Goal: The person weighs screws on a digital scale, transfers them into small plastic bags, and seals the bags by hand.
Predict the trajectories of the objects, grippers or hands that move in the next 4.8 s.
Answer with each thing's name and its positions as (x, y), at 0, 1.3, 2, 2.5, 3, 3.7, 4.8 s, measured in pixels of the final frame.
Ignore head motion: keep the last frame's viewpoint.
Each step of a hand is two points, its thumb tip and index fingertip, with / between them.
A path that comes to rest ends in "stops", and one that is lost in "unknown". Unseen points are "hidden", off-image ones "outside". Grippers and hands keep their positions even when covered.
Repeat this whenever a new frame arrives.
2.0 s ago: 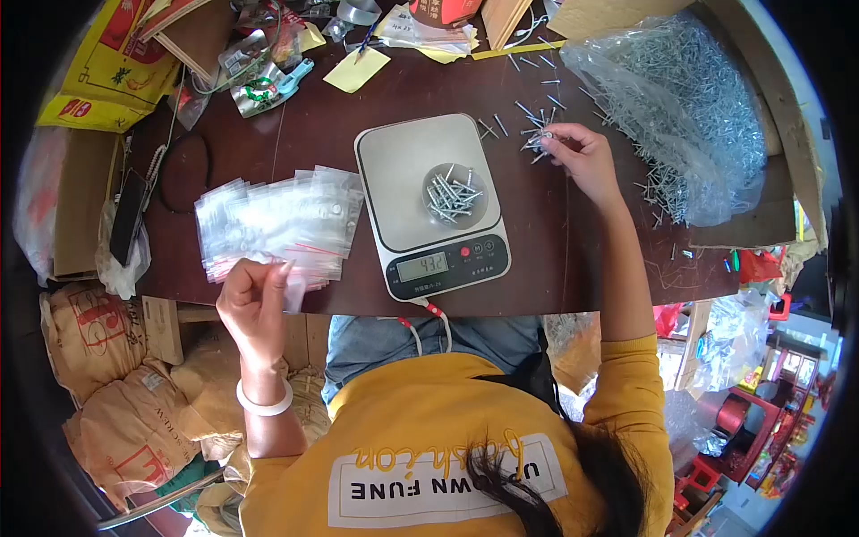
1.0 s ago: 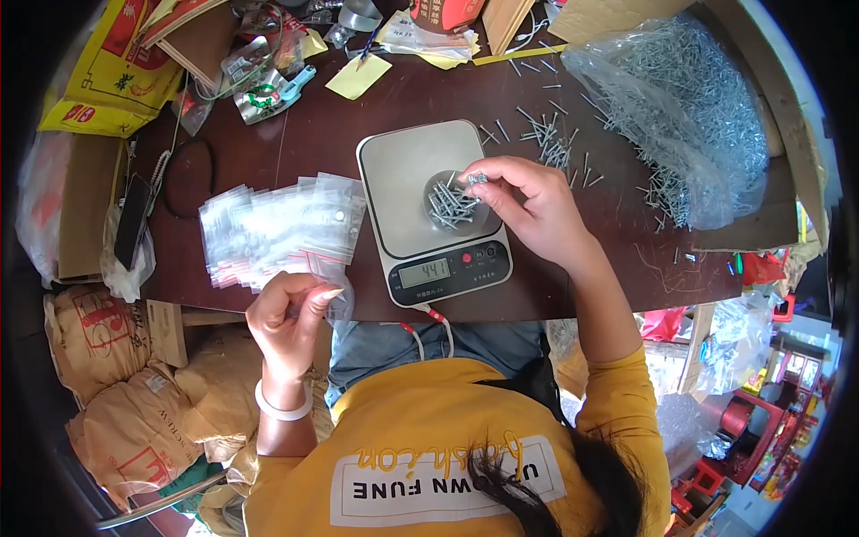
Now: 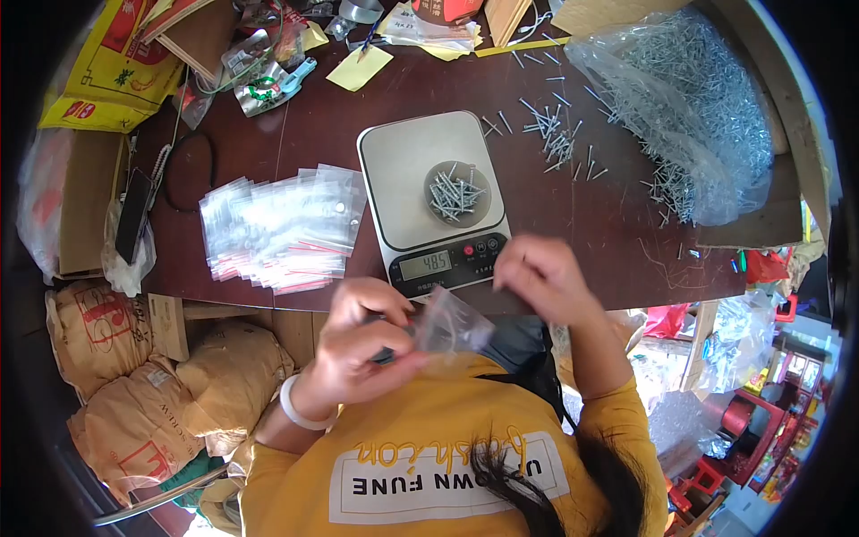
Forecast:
small clear zip bag: (451, 326) (427, 250) (454, 302) (490, 324) hidden hidden hidden
left hand: (425, 358)/(403, 350) (427, 271)/(433, 268) (448, 305)/(449, 295) (458, 349)/(447, 347) (330, 237)/(327, 217) (331, 236)/(332, 219) (332, 235)/(334, 217)
right hand: (498, 271)/(497, 278) (477, 223)/(475, 159) (459, 305)/(476, 299) (508, 353)/(536, 338) (678, 179)/(693, 173) (680, 169)/(700, 169) (651, 152)/(671, 151)

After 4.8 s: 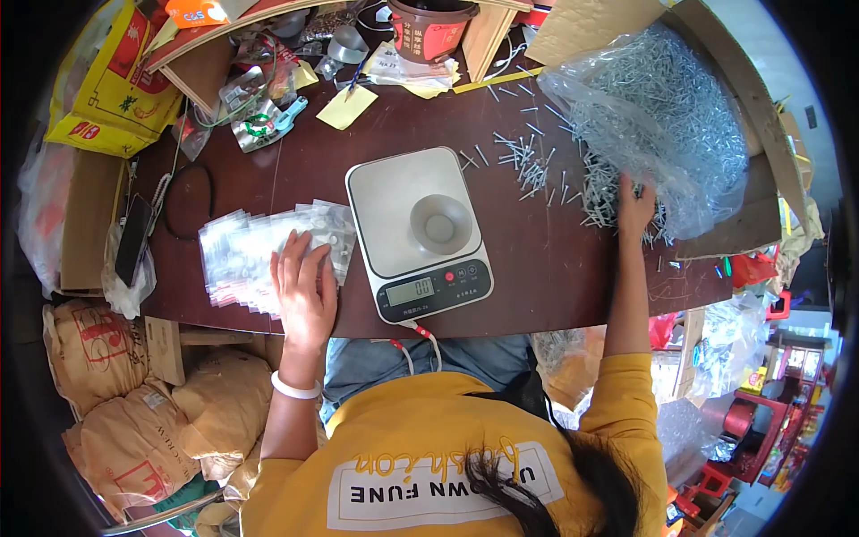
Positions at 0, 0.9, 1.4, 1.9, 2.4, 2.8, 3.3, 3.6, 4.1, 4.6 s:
small clear zip bag: hidden hidden hidden hidden hidden (331, 236) (317, 251) (329, 269) (316, 313) (304, 307)
bunch of silver screws: hidden hidden (568, 171) (583, 146) (425, 228) stops
left hand: (324, 265)/(326, 248) outside outside outside outside (321, 285)/(330, 273) (290, 270)/(302, 251) (295, 279)/(309, 261) (310, 299)/(297, 304) (284, 300)/(274, 295)
right hand: (623, 172)/(643, 169) (547, 170)/(556, 139) (559, 183)/(563, 161) (576, 151)/(569, 134) (468, 204)/(457, 171) (550, 184)/(553, 162) (566, 164)/(565, 154) (481, 203)/(473, 168) (502, 190)/(501, 184) (540, 182)/(547, 176)

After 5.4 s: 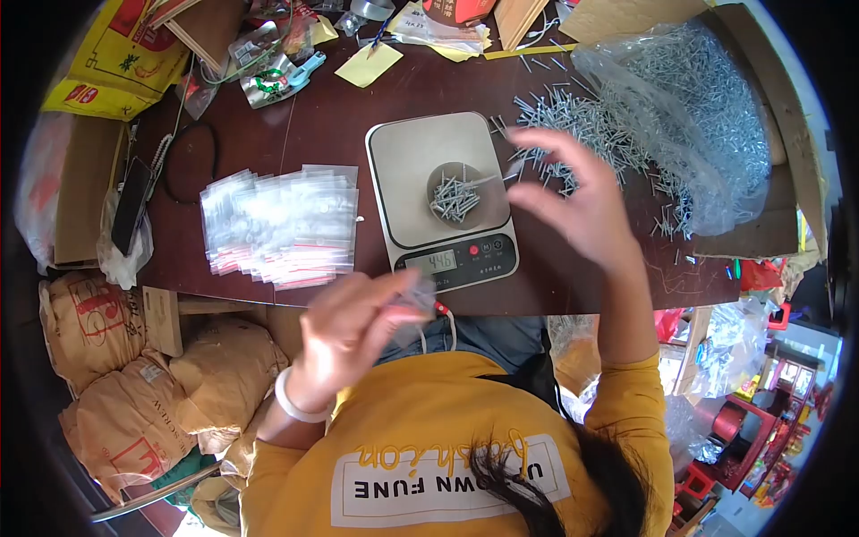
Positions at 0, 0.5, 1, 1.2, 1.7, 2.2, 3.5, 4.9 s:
small translucent plastic cup: (458, 195) (458, 195) (471, 198) (496, 228) (478, 194) (465, 203) stops
small clear zip bag: (413, 301) (440, 304) (406, 261) (443, 248) (436, 247) (430, 286) hidden hidden
small clear zip bag: hidden hidden hidden hidden hidden hidden (340, 212) (344, 258)
bunch of silver screws: (455, 197) (455, 197) (463, 196) (487, 230) (435, 248) hidden hidden hidden
bunch of silver screws: hidden hidden hidden hidden hidden hidden (606, 169) (452, 209)
left hand: (417, 310)/(407, 276) (423, 343)/(391, 334) (414, 291)/(410, 286) (437, 282)/(451, 270) (428, 269)/(435, 258) (435, 290)/(437, 278) (324, 248)/(333, 229) (322, 258)/(314, 265)
right hand: (511, 197)/(517, 144) (485, 269)/(482, 268) (459, 239)/(470, 168) (497, 258)/(476, 213) (487, 224)/(486, 163) (450, 283)/(466, 275) (596, 177)/(604, 155) (520, 211)/(509, 190)

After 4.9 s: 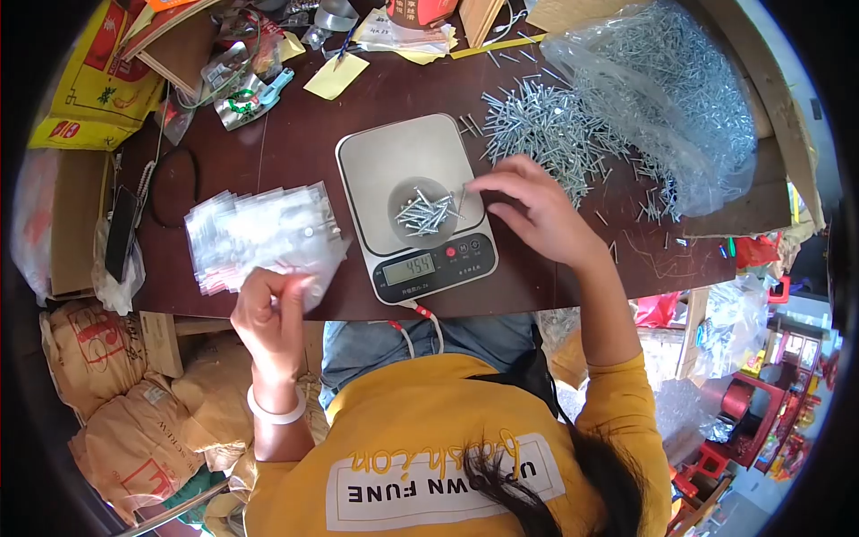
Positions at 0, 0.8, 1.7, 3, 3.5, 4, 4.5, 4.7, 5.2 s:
small translucent plastic cup: (423, 212) (423, 212) (423, 212) (423, 212) (437, 236) (432, 262) (423, 184) stops
small clear zip bag: (319, 271) (342, 302) (406, 327) (338, 286) (400, 267) (408, 273) (399, 263) (418, 304) (453, 345)
bunch of silver screws: (424, 212) (424, 212) (424, 212) (424, 212) (440, 234) (413, 273) (403, 263) (418, 307) hidden
left hand: (298, 272)/(292, 280) (338, 310)/(318, 308) (400, 346)/(386, 315) (354, 325)/(331, 326) (397, 298)/(404, 285) (410, 297)/(427, 283) (381, 284)/(380, 280) (409, 315)/(405, 306) (448, 363)/(453, 354)
right hand: (493, 210)/(478, 189) (555, 276)/(563, 266) (607, 239)/(623, 234) (456, 242)/(476, 188) (444, 277)/(410, 209) (452, 278)/(395, 241) (429, 234)/(434, 174) (442, 300)/(448, 289) (451, 367)/(482, 353)

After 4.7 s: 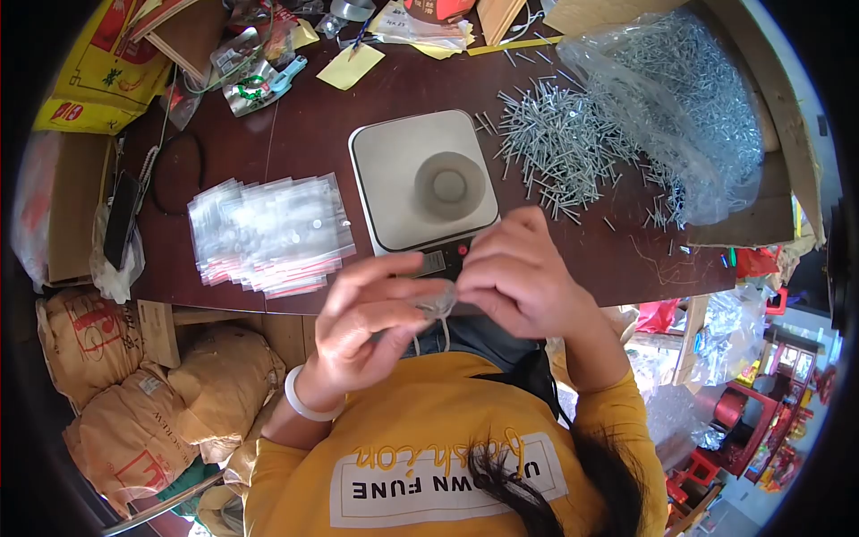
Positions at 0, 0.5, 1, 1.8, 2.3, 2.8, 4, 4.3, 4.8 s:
small clear zip bag: (435, 303) (465, 344) hidden hidden hidden hidden hidden hidden hidden
small clear zip bag: hidden hidden hidden hidden hidden hidden (391, 311) (403, 323) (446, 338)
bunch of silver screws: hidden hidden hidden (603, 156) (556, 135) (442, 183) stops
left hand: (425, 314)/(423, 304) (459, 362)/(465, 354) (408, 318)/(403, 316) (375, 308)/(372, 303) (383, 305)/(380, 301) (347, 285)/(344, 273) (388, 314)/(379, 317) (408, 335)/(390, 324) (445, 365)/(432, 333)
right hand: (459, 300)/(466, 289) (462, 367)/(495, 353) (576, 301)/(586, 302) (586, 147)/(595, 140) (545, 100)/(535, 105) (497, 153)/(502, 145) (496, 202)/(497, 187) (434, 168)/(451, 162) (443, 298)/(440, 308)

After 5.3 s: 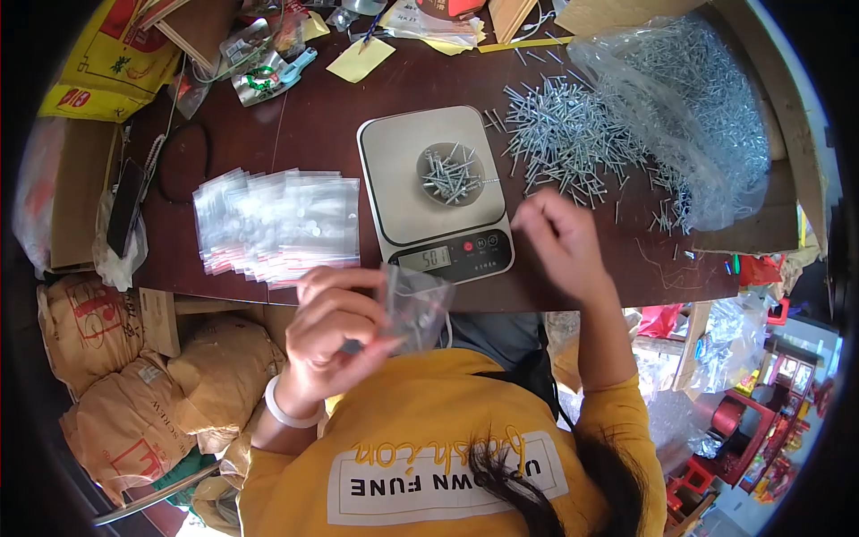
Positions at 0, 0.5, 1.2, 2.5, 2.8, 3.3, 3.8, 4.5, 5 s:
small translucent plastic cup: (450, 175) (450, 175) (464, 197) (462, 215) (465, 157) stops
small clear zip bag: (413, 307) (370, 292) (398, 261) (420, 248) (361, 280) (361, 294) (357, 290) (365, 286) (392, 295)
bunch of silver screws: (451, 176) (451, 176) (459, 197) (419, 248) (361, 285) (363, 300) (359, 295) (360, 292) (390, 301)
left hand: (400, 344)/(372, 346) (373, 327)/(361, 327) (394, 291)/(394, 283) (413, 288)/(429, 276) (362, 309)/(355, 311) (375, 321)/(369, 324) (369, 317)/(366, 322) (380, 316)/(375, 312) (389, 321)/(382, 316)
right hand: (520, 214)/(519, 221) (524, 170)/(532, 166) (457, 244)/(461, 164) (497, 231)/(452, 205) (467, 187)/(479, 117) (434, 237)/(439, 228) (456, 252)/(463, 239) (390, 237)/(403, 219) (426, 279)/(423, 262)

